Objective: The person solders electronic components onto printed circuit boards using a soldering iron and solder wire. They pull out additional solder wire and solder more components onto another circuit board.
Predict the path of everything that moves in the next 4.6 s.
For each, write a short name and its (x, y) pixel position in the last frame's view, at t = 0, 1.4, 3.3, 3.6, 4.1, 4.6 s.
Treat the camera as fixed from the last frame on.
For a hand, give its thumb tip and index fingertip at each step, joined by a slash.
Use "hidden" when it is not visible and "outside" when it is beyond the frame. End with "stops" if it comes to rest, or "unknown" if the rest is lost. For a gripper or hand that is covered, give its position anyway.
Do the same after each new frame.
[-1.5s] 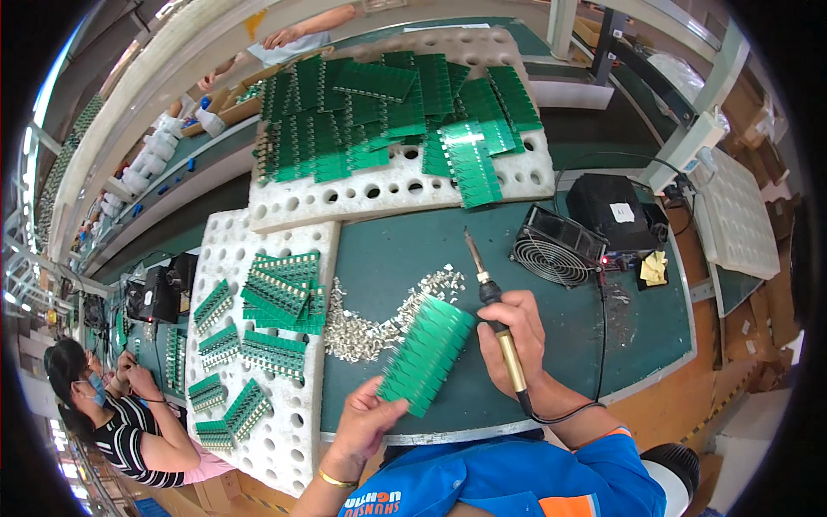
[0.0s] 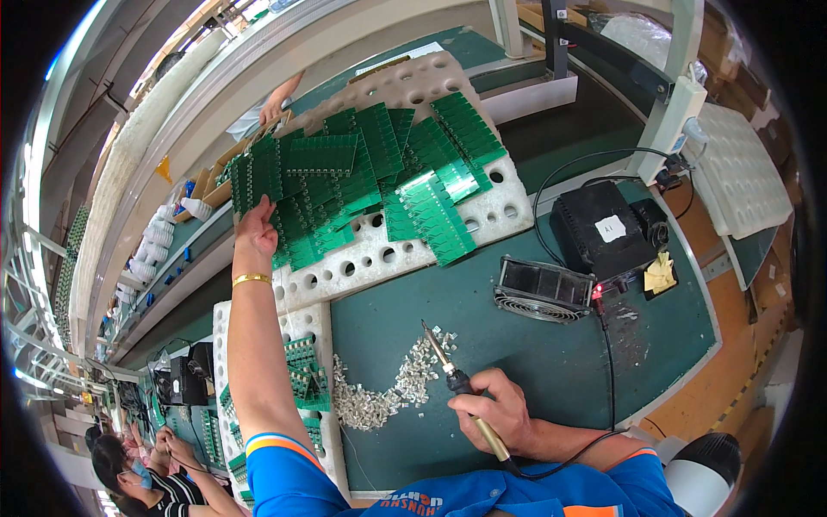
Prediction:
soldering iron with gold and black handle: (468, 398) (489, 490) (599, 459) (473, 488) (399, 510) (414, 485)
thin silver solder wire: hidden hidden outside outside (379, 506) (402, 503)
left hand: (263, 190)/(264, 198) outside/(406, 484) unknown
right hand: (460, 410)/(452, 400) (438, 493)/(452, 468) (560, 461)/(576, 427) (448, 488)/(450, 477) (383, 508)/(385, 501) (391, 484)/(397, 464)

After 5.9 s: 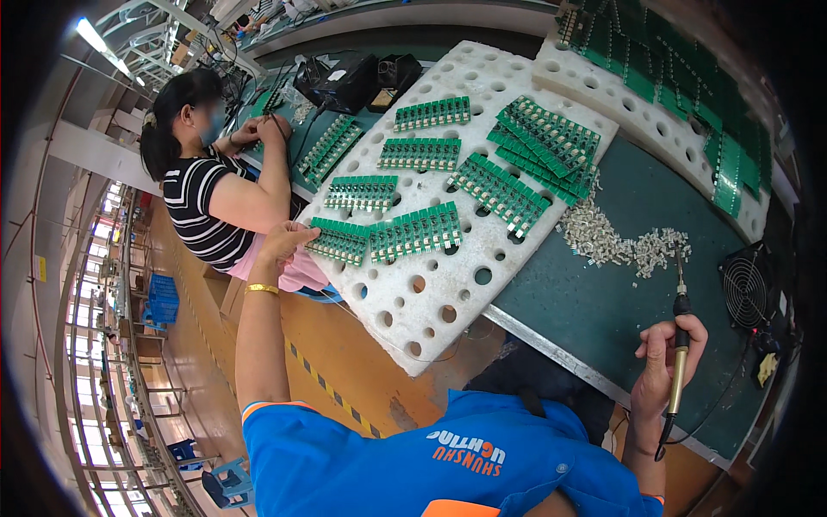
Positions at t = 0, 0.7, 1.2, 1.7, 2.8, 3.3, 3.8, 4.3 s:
soldering iron with gold and black handle: hidden (678, 344) (678, 349) (681, 380) (702, 330) (696, 317) (696, 309) (720, 358)
green circuit board panel: (339, 240) (337, 239) (307, 230) (527, 331) (653, 338) (650, 335) (655, 328) (661, 328)
thin silver solder wire: (339, 304) (328, 301) (309, 309) (486, 384) (566, 363) (580, 340) (609, 325) (672, 212)
left hand: (319, 228)/(303, 235) (310, 229)/(301, 231) (271, 229)/(264, 234) (480, 317)/(494, 307) (589, 354)/(603, 396) (598, 367)/(600, 368) (605, 327)/(599, 339) (653, 217)/(662, 210)

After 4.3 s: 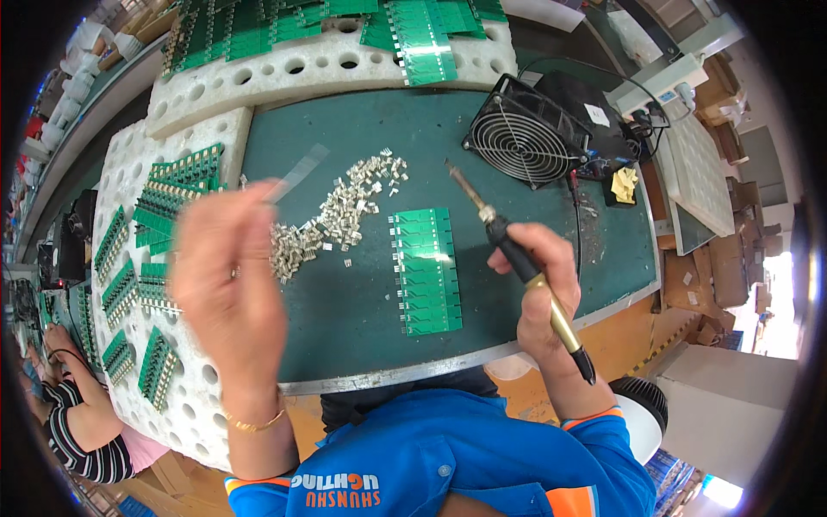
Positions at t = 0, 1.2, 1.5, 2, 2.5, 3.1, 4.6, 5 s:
soldering iron with gold and black handle: (526, 268) (476, 276) (476, 275) (474, 279) (465, 286) (456, 300) (464, 306) (464, 301)
thin silver solder wire: (292, 177) (374, 236) (377, 238) (377, 237) (378, 236) (379, 239) (379, 245) (381, 248)
left hand: (263, 213)/(272, 192) (361, 247)/(361, 242) (365, 250)/(365, 243) (364, 247)/(364, 244) (366, 247)/(366, 243) (367, 250)/(367, 245) (369, 255)/(365, 252) (371, 257)/(366, 255)
right hand: (521, 292)/(507, 232) (449, 262)/(452, 251) (447, 263)/(450, 253) (445, 265)/(448, 255) (439, 274)/(445, 259) (427, 293)/(437, 270) (439, 299)/(447, 280) (439, 294)/(445, 277)

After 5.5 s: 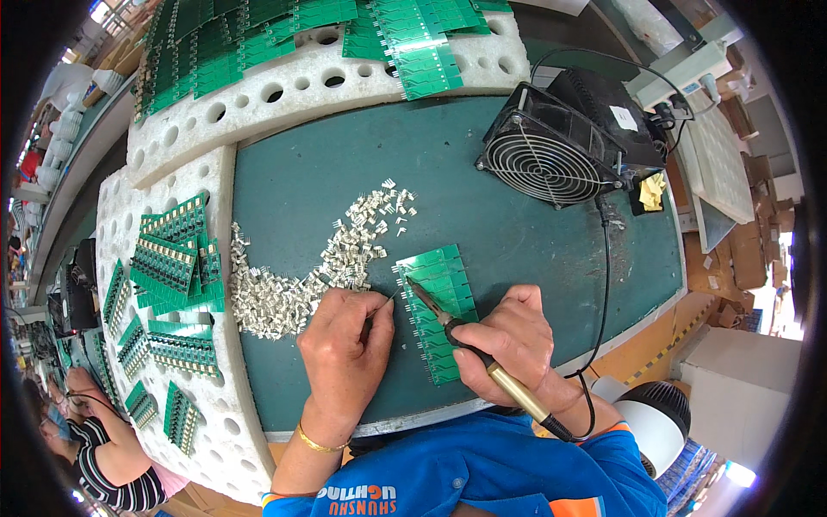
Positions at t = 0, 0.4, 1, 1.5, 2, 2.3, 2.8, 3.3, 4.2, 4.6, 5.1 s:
soldering iron with gold and black handle: (483, 357) (482, 362) (483, 366) (486, 365) (488, 364) (501, 365) (494, 361) (492, 361) (487, 364) (487, 367) (487, 372)

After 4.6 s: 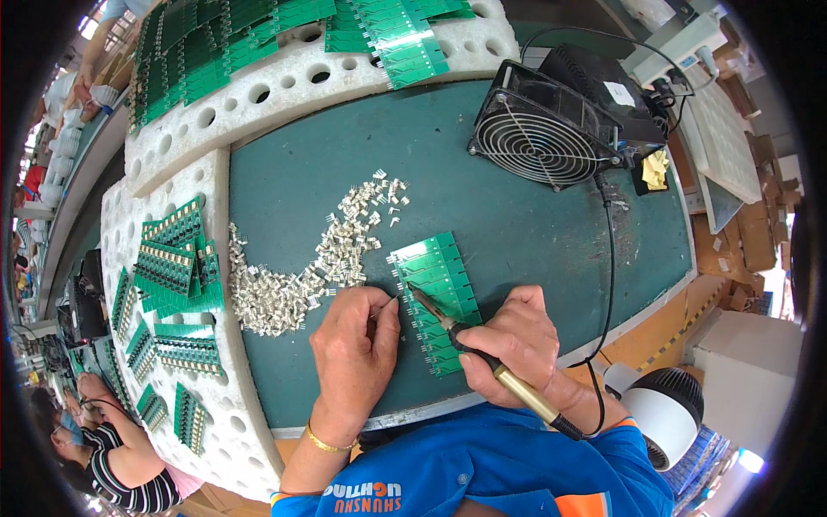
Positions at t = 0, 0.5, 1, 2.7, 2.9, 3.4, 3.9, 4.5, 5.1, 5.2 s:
soldering iron with gold and black handle: (487, 357) (488, 362) (494, 363) (494, 363) (494, 361) (495, 360) (494, 368) (493, 373) stops
thin silver solder wire: (397, 296) (398, 297) (397, 299) (398, 312) stops
left hand: (389, 305)/(384, 306) (391, 305)/(385, 307) (389, 306)/(381, 309) (391, 321)/(384, 326) stops
right hand: (462, 350)/(466, 338) (461, 353)/(465, 341) (468, 353)/(472, 341) (468, 353)/(472, 345) (468, 352)/(472, 342) (469, 352)/(473, 342) (469, 359)/(472, 350) (467, 364)/(470, 353) stops

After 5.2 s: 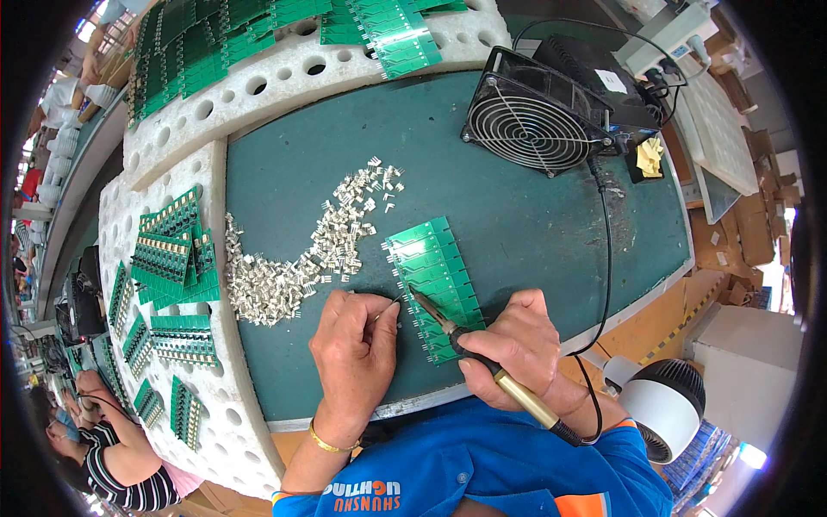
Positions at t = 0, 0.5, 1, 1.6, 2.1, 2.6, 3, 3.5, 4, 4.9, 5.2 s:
soldering iron with gold and black handle: (487, 362) (499, 363) (501, 366) (497, 362) (496, 363) (495, 364) (495, 365) (493, 369) (493, 373) (504, 375) (504, 369)
thin silver solder wire: (398, 300) (388, 300) (393, 311) (398, 309) (402, 310) (402, 308) (404, 310) (406, 312) (407, 310) (392, 319) (404, 319)
left hand: (392, 308)/(385, 309) (383, 309)/(374, 313) (386, 317)/(377, 326) (392, 317)/(383, 323) (393, 318)/(386, 323) (394, 315)/(385, 322) (396, 318)/(389, 322) (397, 319)/(392, 324) (398, 318)/(393, 323) (383, 324)/(378, 325) (395, 328)/(390, 331)

